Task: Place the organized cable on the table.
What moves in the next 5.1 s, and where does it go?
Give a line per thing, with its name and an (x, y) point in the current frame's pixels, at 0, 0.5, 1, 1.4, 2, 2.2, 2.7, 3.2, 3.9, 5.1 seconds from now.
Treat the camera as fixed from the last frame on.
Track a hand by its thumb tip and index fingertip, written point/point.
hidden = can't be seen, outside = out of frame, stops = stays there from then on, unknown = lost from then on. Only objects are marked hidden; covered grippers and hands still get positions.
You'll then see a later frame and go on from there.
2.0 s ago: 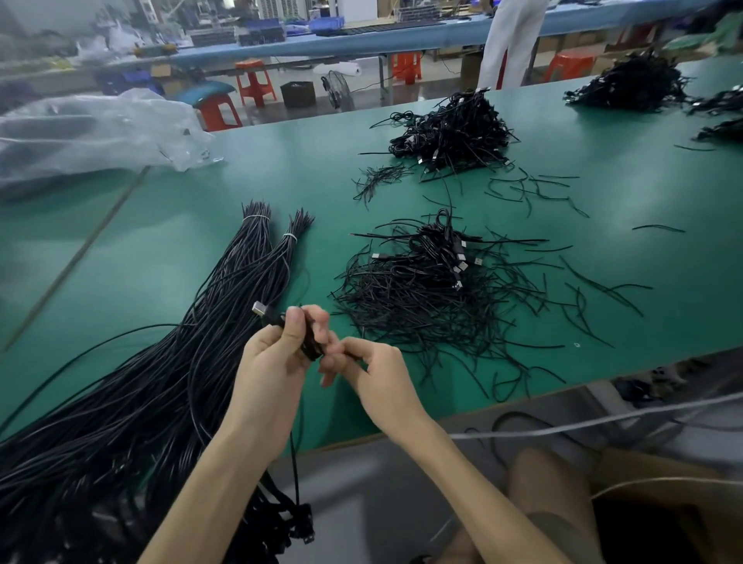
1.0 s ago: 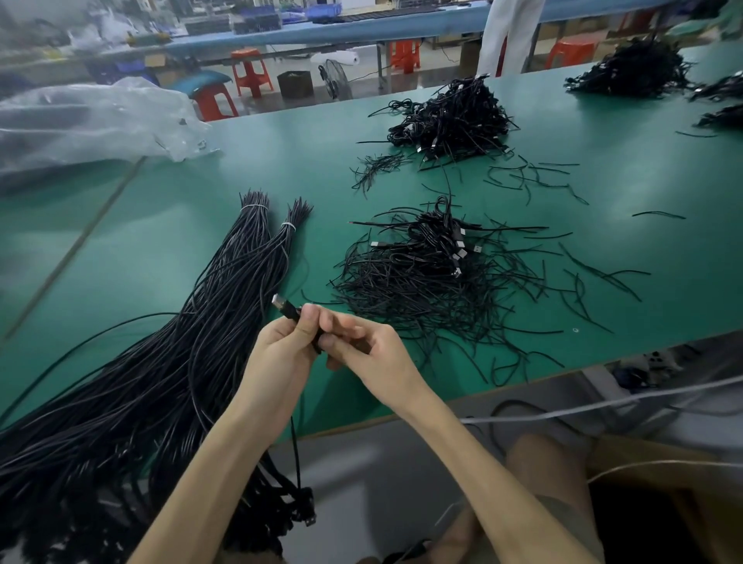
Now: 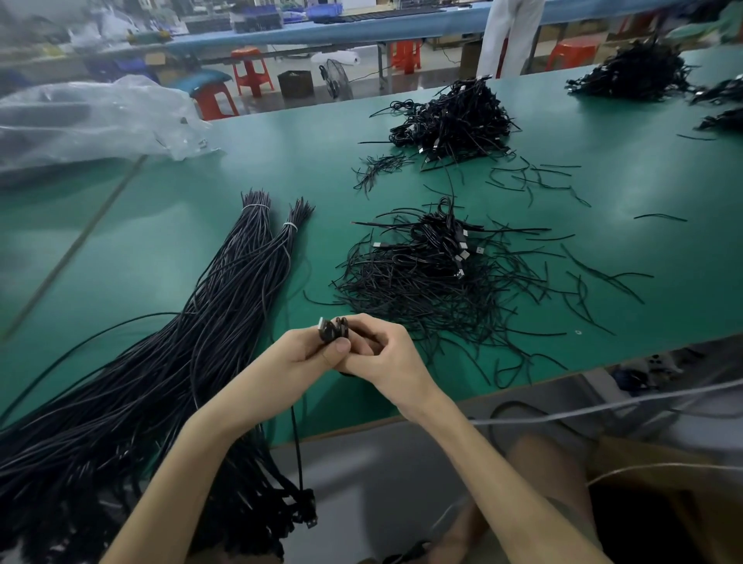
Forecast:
black USB cable: (334, 331) (334, 332) (342, 342) (321, 342) (302, 351) (317, 352) (346, 337) (314, 309) (316, 311) (335, 309)
left hand: (350, 341)/(370, 353) (349, 339)/(373, 346) (339, 354)/(344, 356) (322, 346)/(313, 343) (308, 360)/(299, 345) (315, 351)/(310, 357) (351, 342)/(330, 363) (306, 316)/(312, 343) (308, 317)/(315, 345) (329, 306)/(329, 341)
right hand: (331, 355)/(325, 328) (333, 355)/(334, 332) (329, 362)/(322, 336) (301, 368)/(315, 304) (329, 358)/(312, 340) (346, 367)/(321, 352) (377, 346)/(349, 324) (393, 303)/(398, 284) (397, 301)/(401, 292) (384, 300)/(387, 296)

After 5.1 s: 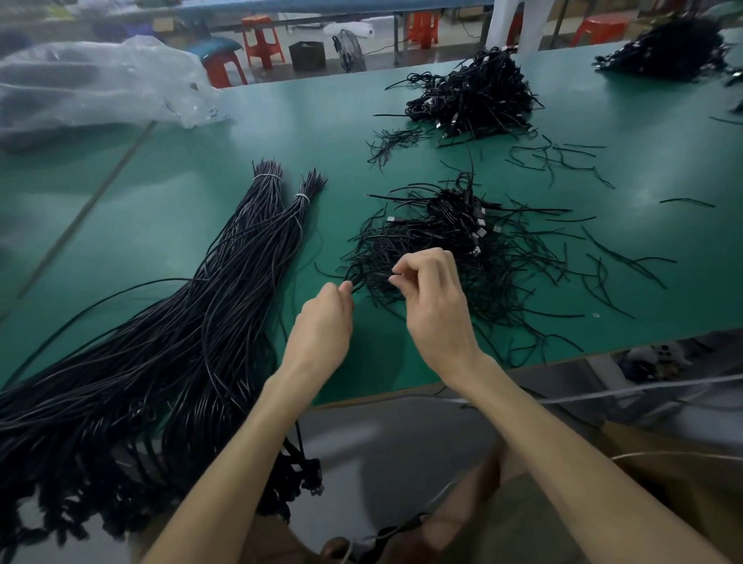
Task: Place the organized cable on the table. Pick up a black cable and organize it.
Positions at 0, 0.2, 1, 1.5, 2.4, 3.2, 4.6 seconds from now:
black USB cable: (349, 283) (347, 281) (338, 279) (351, 285) (356, 291) (370, 290) (361, 291)
black twist tie: (389, 276) (390, 274) (373, 285) (364, 297) (360, 304) (358, 308) (355, 308)
left hand: (344, 279)/(342, 315) (340, 280)/(339, 315) (333, 282)/(339, 315) (343, 283)/(349, 317) (348, 284)/(350, 315) (359, 290)/(353, 321) (345, 285)/(350, 316)
right hand: (402, 274)/(405, 270) (402, 272)/(405, 269) (387, 281)/(387, 279) (376, 295)/(378, 297) (371, 306)/(374, 307) (355, 304)/(344, 271) (356, 308)/(364, 305)

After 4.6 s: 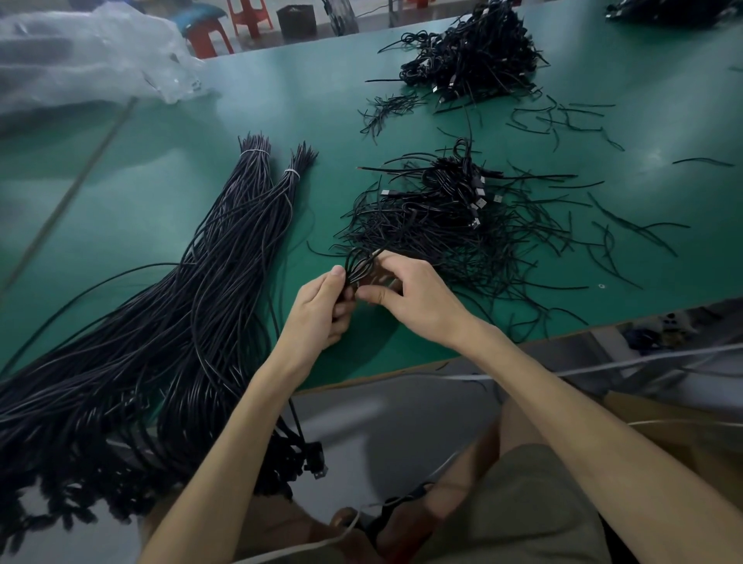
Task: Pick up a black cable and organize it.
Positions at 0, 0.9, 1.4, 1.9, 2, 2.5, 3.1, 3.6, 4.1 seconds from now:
black USB cable: (358, 271) (362, 279) (381, 264) (355, 301) (358, 297) (373, 311) (440, 176) (472, 162) (472, 162)
black twist tie: (353, 290) (371, 268) (367, 273) (364, 279) (366, 283) hidden hidden hidden hidden
left hand: (341, 265)/(348, 297) (349, 280)/(356, 272) (377, 256)/(373, 251) (352, 259)/(365, 268) (348, 269)/(363, 286) (370, 270)/(357, 314) (280, 285)/(256, 274) (247, 278)/(230, 279) (259, 282)/(252, 285)
right hand: (354, 289)/(362, 285) (383, 261)/(389, 274) (391, 266)/(391, 277) (389, 272)/(384, 280) (406, 285)/(389, 281) (403, 280)/(391, 273) (444, 176)/(441, 183) (403, 234)/(397, 232) (260, 325)/(276, 341)

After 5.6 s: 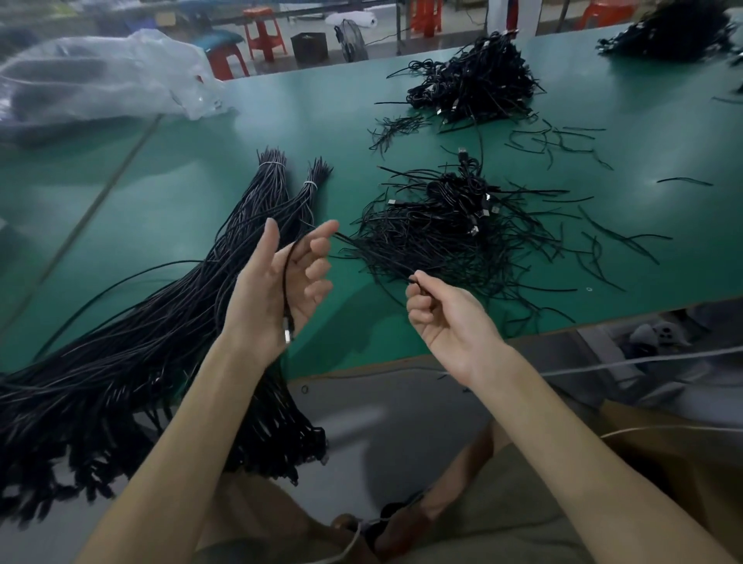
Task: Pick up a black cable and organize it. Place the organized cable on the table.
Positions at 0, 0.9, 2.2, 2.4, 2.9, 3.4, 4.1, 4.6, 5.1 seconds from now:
black USB cable: (342, 238) (304, 317) (343, 296) (339, 292) (345, 287) (313, 317) (338, 277) (320, 313) (332, 286)
left hand: (278, 222)/(339, 230) (251, 232)/(324, 234) (332, 281)/(323, 222) (326, 273)/(316, 225) (297, 246)/(322, 238) (284, 236)/(309, 255) (340, 286)/(359, 274) (284, 245)/(316, 284) (342, 293)/(349, 299)
right hand: (414, 276)/(410, 283) (293, 398)/(294, 423) (331, 311)/(334, 298) (351, 300)/(342, 306) (362, 299)/(350, 306) (325, 314)/(341, 341) (352, 250)/(355, 300) (346, 281)/(392, 319) (349, 240)/(368, 295)

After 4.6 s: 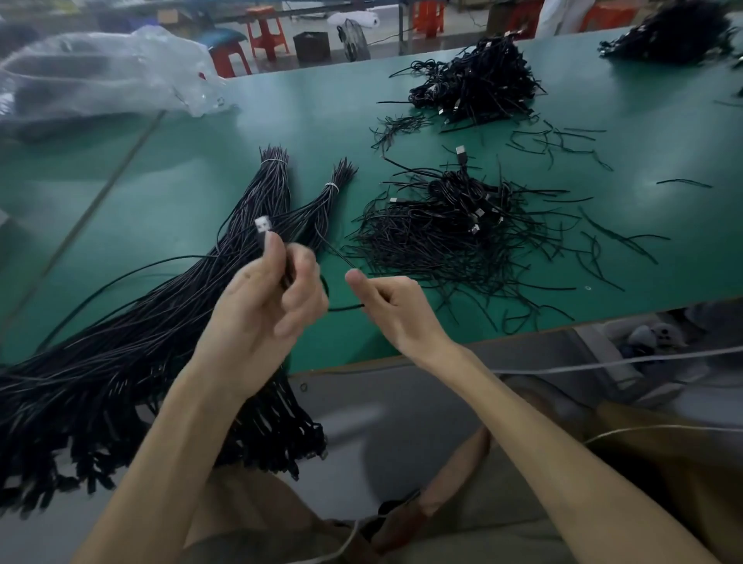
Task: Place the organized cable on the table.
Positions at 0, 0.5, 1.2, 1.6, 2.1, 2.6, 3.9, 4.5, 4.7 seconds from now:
black USB cable: (319, 305) (331, 279) (295, 321) (300, 285) (284, 277) (290, 259) (350, 280) (342, 289) (341, 291)
left hand: (284, 236)/(315, 274) (341, 285)/(348, 293) (271, 245)/(272, 300) (305, 284)/(333, 299) (270, 247)/(306, 235) (298, 236)/(315, 258) (362, 295)/(362, 287) (342, 296)/(338, 299) (341, 303)/(348, 295)
right hand: (345, 274)/(389, 312) (348, 234)/(367, 288) (336, 261)/(367, 312) (321, 233)/(330, 295) (314, 268)/(337, 312) (308, 283)/(320, 272) (334, 312)/(332, 293) (325, 321)/(345, 305) (323, 326)/(339, 312)

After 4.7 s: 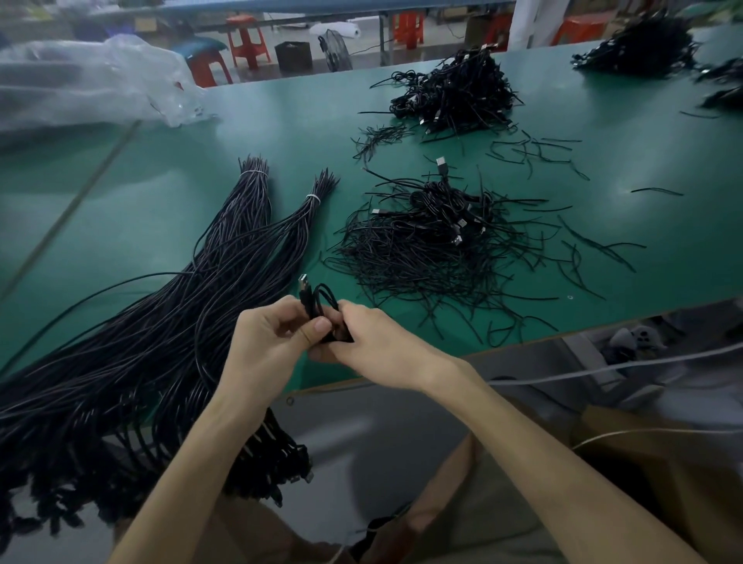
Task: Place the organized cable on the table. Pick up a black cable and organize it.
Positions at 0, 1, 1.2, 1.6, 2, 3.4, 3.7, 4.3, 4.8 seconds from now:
black USB cable: (325, 312) (319, 308) (315, 311) (344, 314) (348, 313) (333, 282) (329, 279) (327, 278) (335, 286)
black twist tie: hidden hidden hidden hidden hidden hidden (410, 259) (357, 303) (343, 315)
left hand: (325, 324)/(333, 316) (336, 322)/(311, 301) (333, 325)/(324, 283) (338, 314)/(334, 320) (331, 309)/(324, 326) (319, 281)/(319, 311) (315, 277)/(318, 310) (316, 277)/(318, 309) (323, 278)/(326, 313)
right hand: (307, 349)/(324, 333) (346, 325)/(347, 332) (355, 326)/(346, 329) (369, 318)/(360, 321) (350, 316)/(354, 309) (416, 267)/(421, 258) (411, 255)/(411, 251) (339, 281)/(366, 270) (322, 295)/(355, 293)

